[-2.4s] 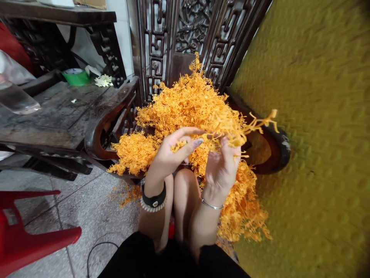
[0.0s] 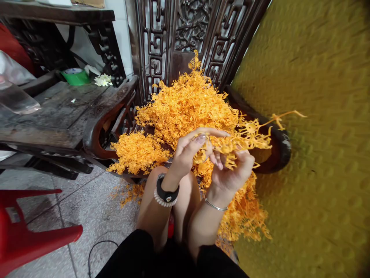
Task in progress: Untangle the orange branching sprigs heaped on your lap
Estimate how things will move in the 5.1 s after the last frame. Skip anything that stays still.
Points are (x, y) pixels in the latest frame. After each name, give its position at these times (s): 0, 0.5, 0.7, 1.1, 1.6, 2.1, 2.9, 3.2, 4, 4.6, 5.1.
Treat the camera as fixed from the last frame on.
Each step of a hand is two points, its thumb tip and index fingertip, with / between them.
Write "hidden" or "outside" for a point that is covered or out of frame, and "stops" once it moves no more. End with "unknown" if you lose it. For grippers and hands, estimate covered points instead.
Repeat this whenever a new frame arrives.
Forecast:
orange branching sprig: (238, 141) (229, 134) (223, 128) (231, 131) (236, 131) (228, 136) (224, 128) (226, 131) (218, 137) (221, 149) (246, 166)
handful of orange sprig tips: (199, 154) (193, 146) (194, 148) (196, 151) (164, 144) (177, 140) hidden hidden hidden (187, 166) (170, 150)
left hand: (205, 134)/(217, 139) (210, 142)/(206, 146) (224, 154)/(204, 150) (217, 147)/(211, 155) (170, 125)/(175, 142) (194, 138)/(191, 137) (199, 142)/(205, 129) (207, 142)/(208, 130) (205, 150)/(197, 158) (206, 152)/(196, 170) (172, 138)/(182, 155)
right hand: (236, 149)/(235, 158) (225, 142)/(227, 148) (219, 139)/(219, 145) (229, 139)/(225, 150) (243, 136)/(232, 154) (223, 141)/(216, 159) (206, 140)/(209, 156) (206, 140)/(209, 153) (208, 143)/(208, 146) (224, 146)/(217, 168) (247, 154)/(232, 173)

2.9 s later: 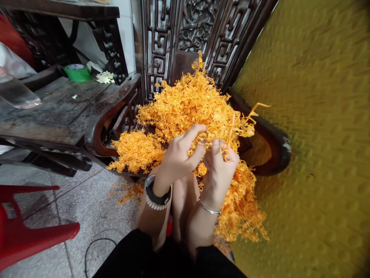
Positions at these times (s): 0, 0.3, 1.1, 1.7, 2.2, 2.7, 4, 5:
orange branching sprig: (228, 130) (230, 132) (222, 138) (226, 150) (250, 168) (238, 166) (249, 170) (242, 157)
handful of orange sprig tips: hidden hidden hidden (191, 166) (174, 150) hidden (169, 145) hidden
left hand: (203, 142)/(209, 130) (212, 143)/(213, 131) (209, 151)/(200, 158) (211, 153)/(200, 170) (178, 137)/(185, 155) (222, 143)/(217, 150) (171, 130)/(168, 143) (131, 138)/(122, 123)
right hand: (210, 140)/(213, 156) (210, 140)/(212, 154) (211, 144)/(211, 147) (229, 147)/(220, 168) (252, 155)/(236, 175) unknown

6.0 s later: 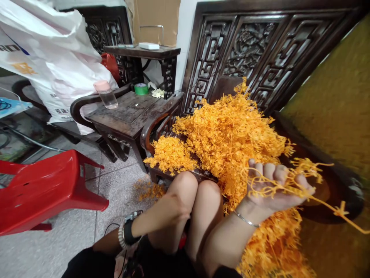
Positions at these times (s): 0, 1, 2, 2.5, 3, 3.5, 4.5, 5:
orange branching sprig: (286, 184) (238, 166) (219, 144) (222, 154) (233, 163) (238, 172) (235, 160) (234, 154)
left hand: (190, 214)/(190, 209) (241, 159)/(237, 151) (210, 119)/(209, 123) (230, 128)/(226, 132) (250, 136)/(252, 141) (266, 137)/(252, 147) (241, 130)/(247, 124) (248, 138)/(254, 132)
right hand: (307, 175)/(281, 187) (223, 160)/(226, 170) (302, 123)/(262, 121) (234, 133)/(227, 132) (246, 139)/(250, 144) (281, 145)/(265, 158) (261, 154)/(252, 150) (254, 133)/(250, 137)

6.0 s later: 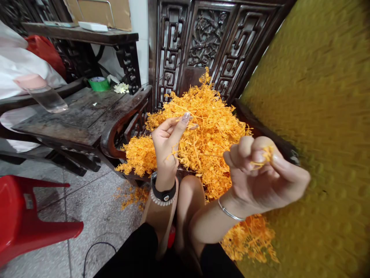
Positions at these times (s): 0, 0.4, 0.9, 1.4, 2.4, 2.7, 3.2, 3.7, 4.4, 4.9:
orange branching sprig: (191, 143) (193, 147) (197, 147) (207, 150) (191, 145) (199, 148) (216, 149) (234, 159) (226, 165) (217, 174)
handful of orange sprig tips: (265, 154) hidden hidden hidden hidden hidden hidden hidden (288, 154) (322, 184)
left hand: (188, 116)/(190, 120) (192, 117)/(193, 123) (203, 124)/(206, 121) unknown
right hand: (275, 153)/(260, 164) (206, 137)/(198, 133) (199, 135)/(195, 141) (211, 132)/(200, 138) (213, 139)/(206, 157) (200, 146)/(195, 160) (222, 146)/(218, 153) (259, 133)/(251, 150) (294, 148)/(287, 165) (302, 173)/(275, 176)

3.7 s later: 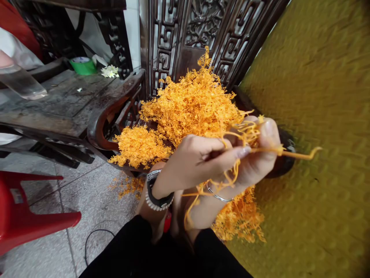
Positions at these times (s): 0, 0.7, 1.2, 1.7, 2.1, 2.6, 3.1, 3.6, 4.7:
orange branching sprig: (237, 151) (226, 157) (216, 166) (178, 141) (173, 136) (166, 133) (172, 141) (181, 141) hidden
handful of orange sprig tips: hidden (295, 145) (325, 175) (268, 149) (215, 125) (208, 128) (190, 130) (204, 127) (160, 117)
left hand: (250, 161)/(224, 172) (216, 115)/(187, 150) (216, 119)/(189, 140) (158, 92)/(157, 126) (145, 93)/(152, 128) (137, 96)/(145, 126) (154, 95)/(162, 127) (175, 100)/(178, 123) (7, 238)/(58, 229)
right hand: (271, 120)/(256, 141) (303, 138)/(293, 156) (304, 163)/(275, 167) unknown

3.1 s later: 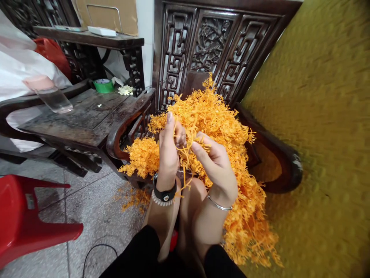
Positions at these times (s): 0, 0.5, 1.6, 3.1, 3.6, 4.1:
orange branching sprig: (185, 153) (192, 153) hidden (121, 199) (131, 205) (131, 205)
handful of orange sprig tips: (201, 144) (213, 142) (173, 132) (142, 146) hidden hidden
left hand: (172, 116)/(177, 141) (190, 120)/(190, 138) (55, 230)/(84, 229) (136, 202)/(134, 199) unknown
right hand: (190, 145)/(192, 155) (208, 139)/(203, 146) (170, 129)/(168, 135) (137, 146)/(138, 141) (143, 203)/(127, 206) unknown

